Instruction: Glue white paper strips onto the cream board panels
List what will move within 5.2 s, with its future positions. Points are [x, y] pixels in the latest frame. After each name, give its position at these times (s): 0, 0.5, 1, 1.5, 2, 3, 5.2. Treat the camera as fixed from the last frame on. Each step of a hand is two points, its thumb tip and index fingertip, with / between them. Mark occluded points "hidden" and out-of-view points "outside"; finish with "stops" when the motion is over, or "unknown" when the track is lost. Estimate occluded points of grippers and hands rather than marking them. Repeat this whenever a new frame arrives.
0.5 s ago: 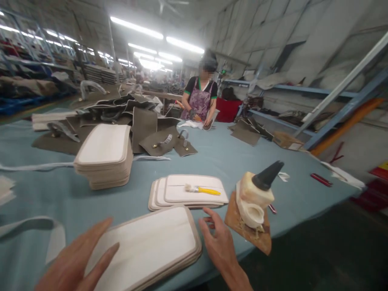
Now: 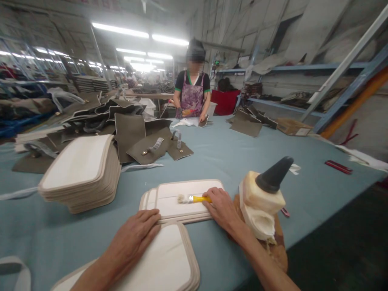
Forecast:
yellow-handled glue brush: [196, 199] [194, 201] [191, 198] [180, 204] [177, 200] [195, 192] [216, 204]
left hand: [160, 226]/[164, 218] [161, 230]/[164, 219] [164, 229]/[164, 219] [165, 230]/[164, 220] [168, 231]/[165, 220] [166, 229]/[166, 216] [165, 228]/[166, 213]
right hand: [207, 200]/[204, 198] [199, 199]/[201, 202] [196, 193]/[197, 204] [184, 204]/[186, 205] [177, 200]/[177, 201] [197, 185]/[197, 194] [221, 200]/[217, 203]

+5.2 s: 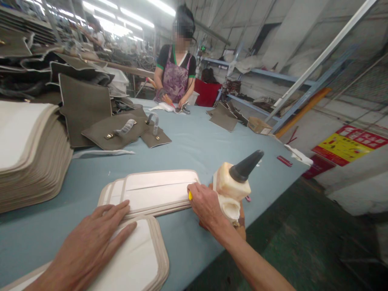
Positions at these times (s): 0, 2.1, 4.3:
yellow-handled glue brush: [190, 196] [251, 205] [251, 205]
cream board panel: [162, 188] [166, 190] outside
right hand: [196, 192]/[191, 195] [199, 209]/[204, 199] unknown

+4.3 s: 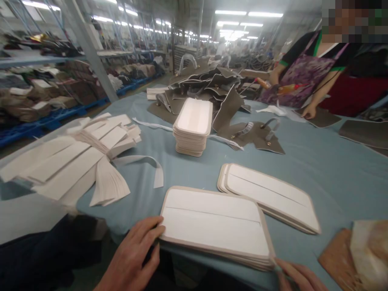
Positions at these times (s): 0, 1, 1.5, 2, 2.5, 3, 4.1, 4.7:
cream board panel: [213, 222] [208, 218] [221, 223] [217, 223] [221, 227] stops

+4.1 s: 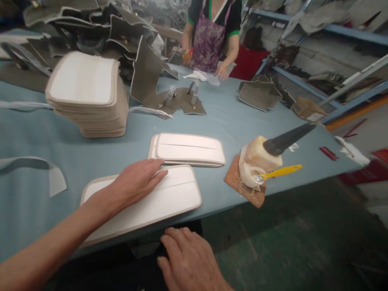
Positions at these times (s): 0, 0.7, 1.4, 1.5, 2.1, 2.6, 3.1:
white paper strip: [32, 162] [32, 162] [32, 162] [32, 162] [9, 168] [132, 207] [128, 208]
left hand: [164, 172]/[165, 166] [169, 171]/[162, 175] [34, 207]/[47, 192] [0, 222]/[17, 209] outside/[9, 212] [18, 264]/[39, 237] [40, 266]/[47, 238]

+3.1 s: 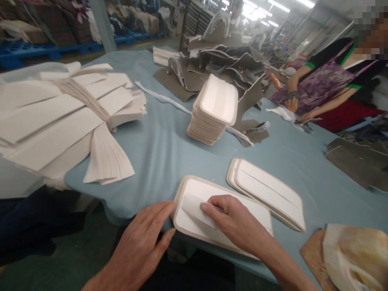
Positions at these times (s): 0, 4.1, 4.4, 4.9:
white paper strip: [209, 213] [220, 210] [233, 211] [225, 210]
right hand: [203, 204]/[218, 220] [274, 221]/[274, 221] [279, 242]/[283, 218] [229, 243]/[242, 216]

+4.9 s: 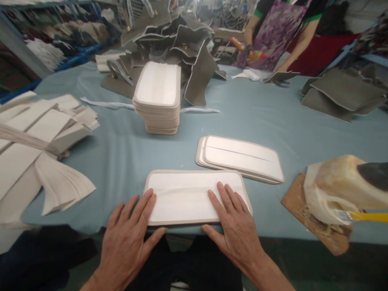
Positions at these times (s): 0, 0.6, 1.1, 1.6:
left hand: [162, 225]/[155, 196] [170, 217]/[158, 190] [165, 216]/[149, 189] [192, 225]/[184, 191]
right hand: [205, 222]/[210, 193] [204, 222]/[213, 192] [209, 220]/[222, 191] [209, 220]/[222, 190]

